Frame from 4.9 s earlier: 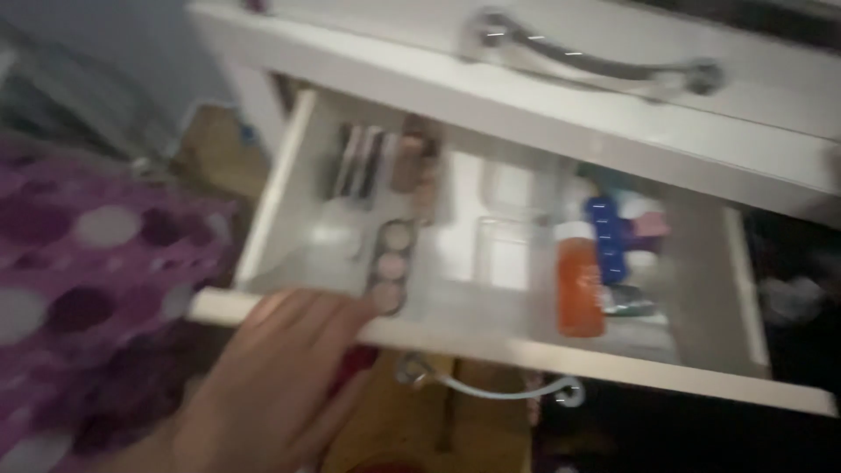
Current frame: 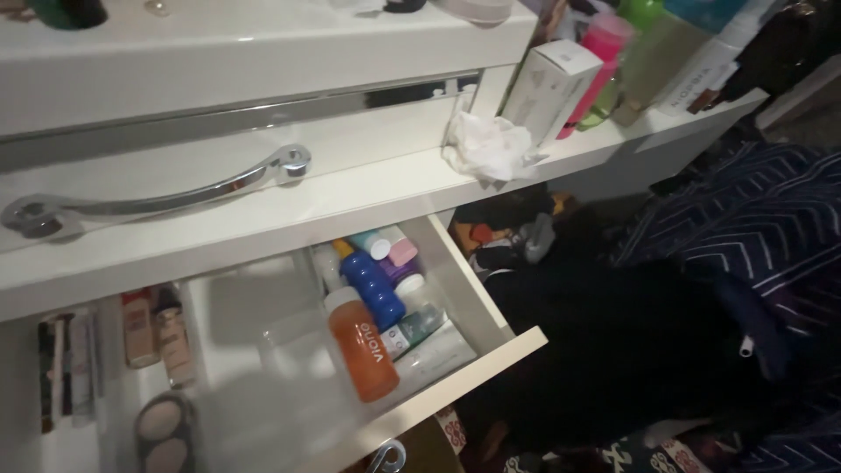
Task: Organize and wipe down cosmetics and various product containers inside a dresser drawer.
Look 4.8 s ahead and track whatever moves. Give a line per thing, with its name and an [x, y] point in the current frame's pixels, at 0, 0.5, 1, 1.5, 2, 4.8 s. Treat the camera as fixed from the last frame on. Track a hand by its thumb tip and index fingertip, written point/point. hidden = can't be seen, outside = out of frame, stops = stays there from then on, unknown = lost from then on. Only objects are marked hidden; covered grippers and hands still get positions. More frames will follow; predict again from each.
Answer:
beige foundation bottle with black cap: [173, 338] [173, 338] [173, 338] [173, 338] [173, 338] [263, 293]

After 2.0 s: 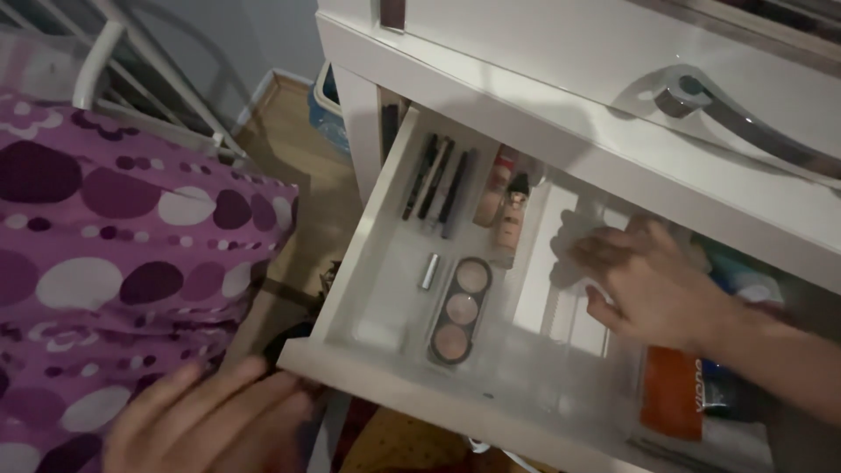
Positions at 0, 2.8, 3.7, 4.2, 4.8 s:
beige foundation bottle with black cap: [513, 214] [574, 236] [615, 240] stops
right hand: [593, 294]/[577, 246] [588, 254]/[576, 205] [630, 272]/[622, 256] [622, 278]/[625, 238] [616, 280]/[624, 234]

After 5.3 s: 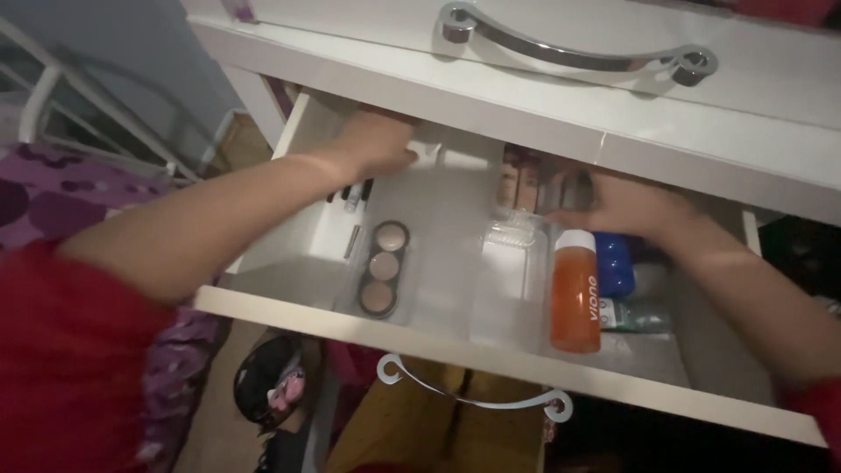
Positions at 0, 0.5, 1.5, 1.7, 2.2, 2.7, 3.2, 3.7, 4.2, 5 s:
black three-pan makeup palette: [384, 268] [384, 268] [384, 268] [384, 268] [384, 268] [378, 299] [424, 208] [502, 204] [506, 206] [514, 210]
left hand: [411, 158]/[405, 137] [439, 139]/[436, 132] [558, 175]/[550, 190] [546, 183]/[538, 193] [509, 192]/[515, 194] [361, 331]/[384, 254] [420, 188]/[435, 172] [518, 198]/[518, 182] [512, 232]/[509, 217] [492, 248]/[517, 204]
right hand: [551, 224]/[554, 173] [578, 202]/[559, 179] [546, 205]/[553, 171] [544, 205]/[546, 170] [534, 221]/[541, 173] [539, 222]/[536, 196] [555, 221]/[546, 192] [532, 235]/[541, 174] [539, 233]/[549, 170] [592, 188]/[605, 192]

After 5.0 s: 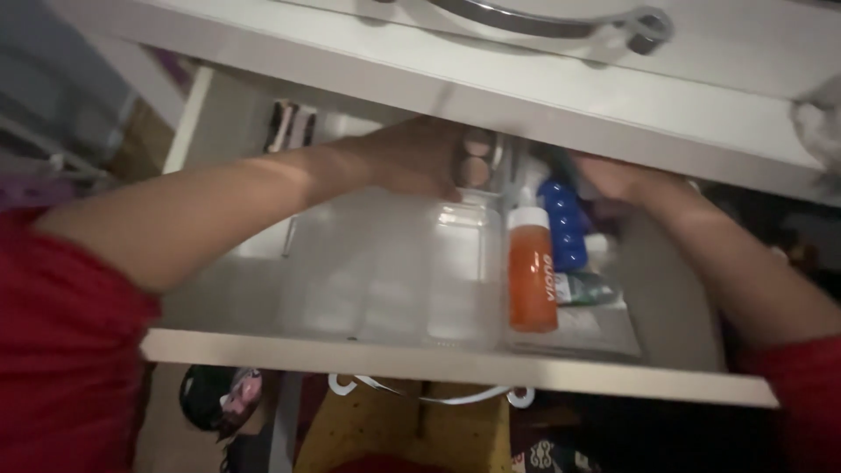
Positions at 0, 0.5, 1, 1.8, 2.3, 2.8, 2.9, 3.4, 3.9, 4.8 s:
black three-pan makeup palette: [477, 155] [530, 132] [530, 132] [530, 132] [530, 132] hidden hidden hidden hidden hidden
crumpled white wipe: [821, 131] [821, 131] [821, 131] outside outside outside outside hidden hidden hidden
left hand: [457, 200]/[481, 151] [450, 231]/[430, 206] [448, 148]/[441, 157] outside outside outside outside unknown
right hand: [557, 130]/[569, 135] [672, 247]/[646, 203] outside outside outside outside outside unknown

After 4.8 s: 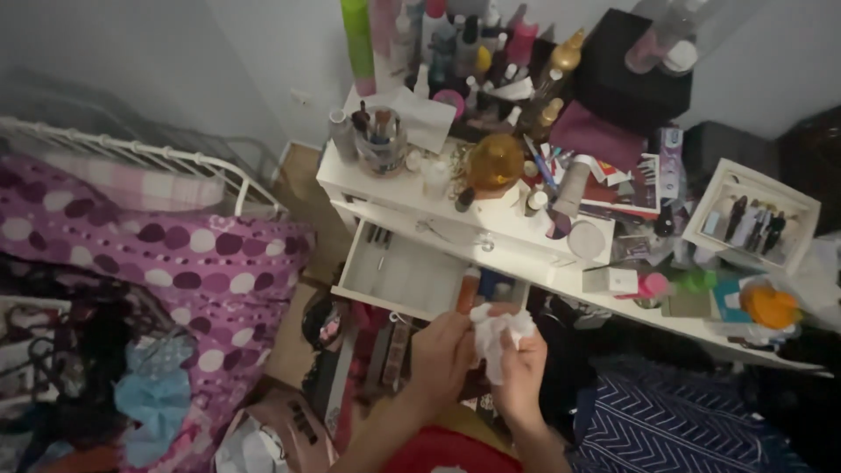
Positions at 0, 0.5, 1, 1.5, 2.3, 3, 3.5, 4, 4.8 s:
crumpled white wipe: [501, 336] [487, 348] [448, 368] [443, 403] [423, 410] [486, 350] [481, 365] [495, 411] [506, 319]
small teal spray bottle: [435, 257] [451, 329] [437, 335] [434, 408] [411, 365] [439, 389] hidden hidden [491, 280]
left hand: [470, 332]/[471, 326] [428, 294]/[453, 312] [410, 312]/[449, 307] [412, 379]/[431, 396] [381, 345]/[410, 323] [435, 366]/[448, 385] [446, 381]/[450, 399] [432, 396]/[432, 423] [519, 257]/[520, 251]
right hand: [501, 328]/[492, 315] [487, 349]/[493, 325] [437, 377]/[455, 355] [449, 400]/[436, 375] [422, 419]/[431, 391] [474, 352]/[478, 324] [466, 367]/[474, 347] [483, 413]/[495, 394] [507, 329]/[509, 309]

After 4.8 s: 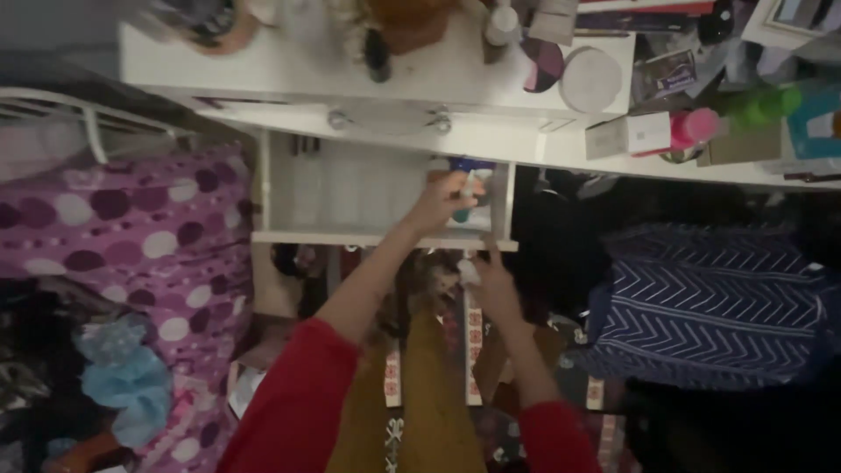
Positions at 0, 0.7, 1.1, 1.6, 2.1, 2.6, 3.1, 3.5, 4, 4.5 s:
crumpled white wipe: [469, 271] [480, 269] [478, 273] [482, 273] [482, 273] [484, 273] [485, 269] [486, 273] [484, 277] [486, 280]
small teal spray bottle: [463, 206] [429, 203] [427, 207] [425, 211] [423, 216] [425, 214] [420, 211] [416, 208] [412, 220] [410, 229]
left hand: [475, 198]/[479, 185] [428, 180]/[421, 188] [424, 199]/[421, 201] [421, 213]/[414, 209] [415, 207]/[410, 206] [413, 204]/[412, 202] [424, 184]/[423, 175] [408, 187]/[410, 174] [414, 200]/[415, 203] [415, 214]/[409, 215]
right hand: [469, 284]/[471, 258] [479, 271]/[479, 256] [477, 275]/[480, 255] [482, 280]/[481, 256] [479, 282]/[481, 267] [482, 278]/[484, 261] [484, 276]/[483, 255] [484, 278]/[484, 258] [484, 283]/[487, 266] [487, 286]/[488, 267]

